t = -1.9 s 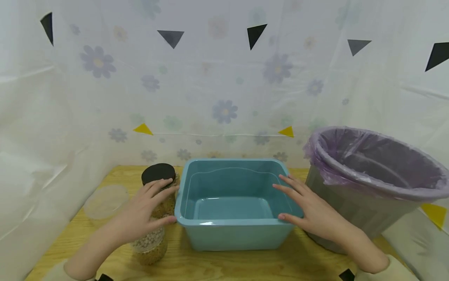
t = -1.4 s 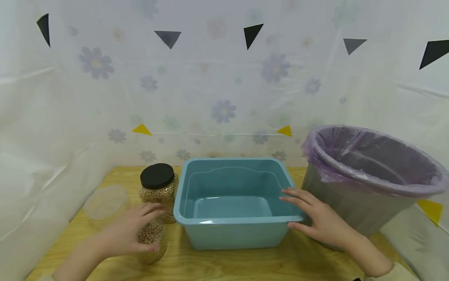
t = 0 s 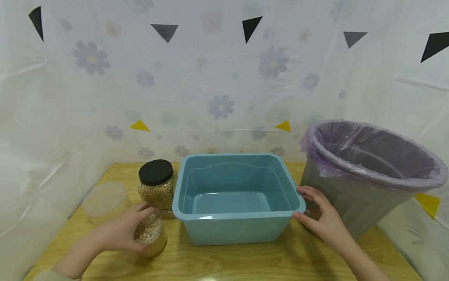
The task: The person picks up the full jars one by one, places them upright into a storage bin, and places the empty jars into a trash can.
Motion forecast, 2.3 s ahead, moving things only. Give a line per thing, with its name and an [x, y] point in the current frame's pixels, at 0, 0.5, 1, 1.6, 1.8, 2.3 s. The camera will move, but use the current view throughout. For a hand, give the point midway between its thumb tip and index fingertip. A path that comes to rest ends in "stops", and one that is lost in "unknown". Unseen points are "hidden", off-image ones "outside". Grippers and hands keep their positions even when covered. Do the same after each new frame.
small round clear jar of soybeans: [149, 235] [146, 229] [143, 211] [153, 177] [161, 169] [187, 160]
left hand: [159, 234] [156, 227] [155, 208] [160, 171] [170, 161] [194, 154]

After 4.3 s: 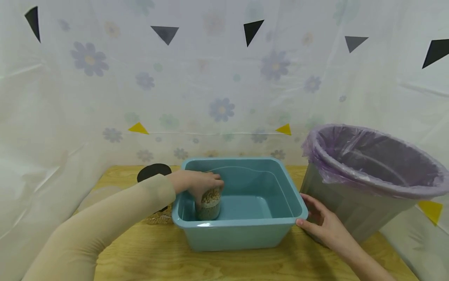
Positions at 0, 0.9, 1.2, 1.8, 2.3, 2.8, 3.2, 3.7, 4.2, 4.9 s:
left hand: [214, 201] [215, 203] [215, 198] [214, 190] [203, 183] [180, 173] [161, 170] [155, 173] [157, 176] [159, 175]

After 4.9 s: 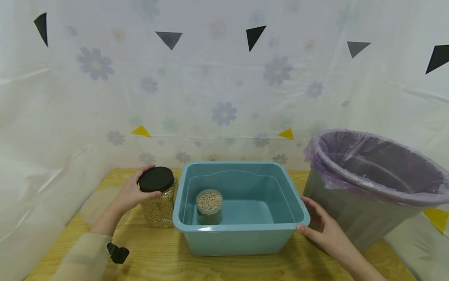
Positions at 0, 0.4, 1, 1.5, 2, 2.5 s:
large soybean jar with black lid: [159, 197] [156, 195] [150, 180] [145, 167] [152, 151] [182, 144]
left hand: [161, 178] [158, 175] [151, 157] [145, 140] [154, 119] [183, 108]

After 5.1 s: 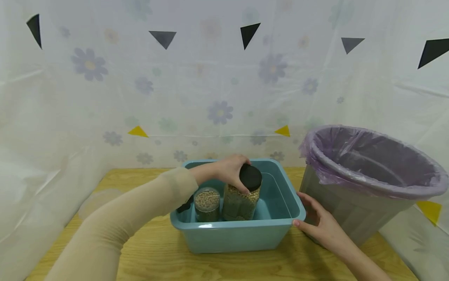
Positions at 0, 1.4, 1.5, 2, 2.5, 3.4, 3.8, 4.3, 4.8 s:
left hand: [253, 177] [250, 169] [246, 166] [221, 157] [189, 166] [121, 188] [102, 197] [102, 203] [103, 205]

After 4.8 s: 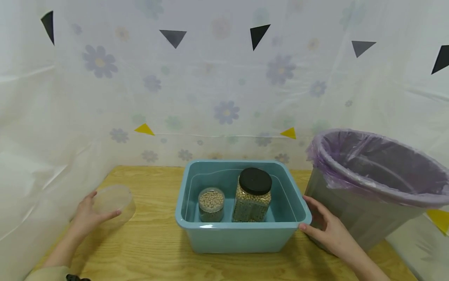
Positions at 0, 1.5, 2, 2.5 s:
empty translucent plastic jar: [114, 206] [132, 180] [152, 162] [174, 137]
left hand: [107, 201] [129, 171] [148, 153] [170, 130]
right hand: [304, 209] [355, 186] [329, 196] [299, 216]

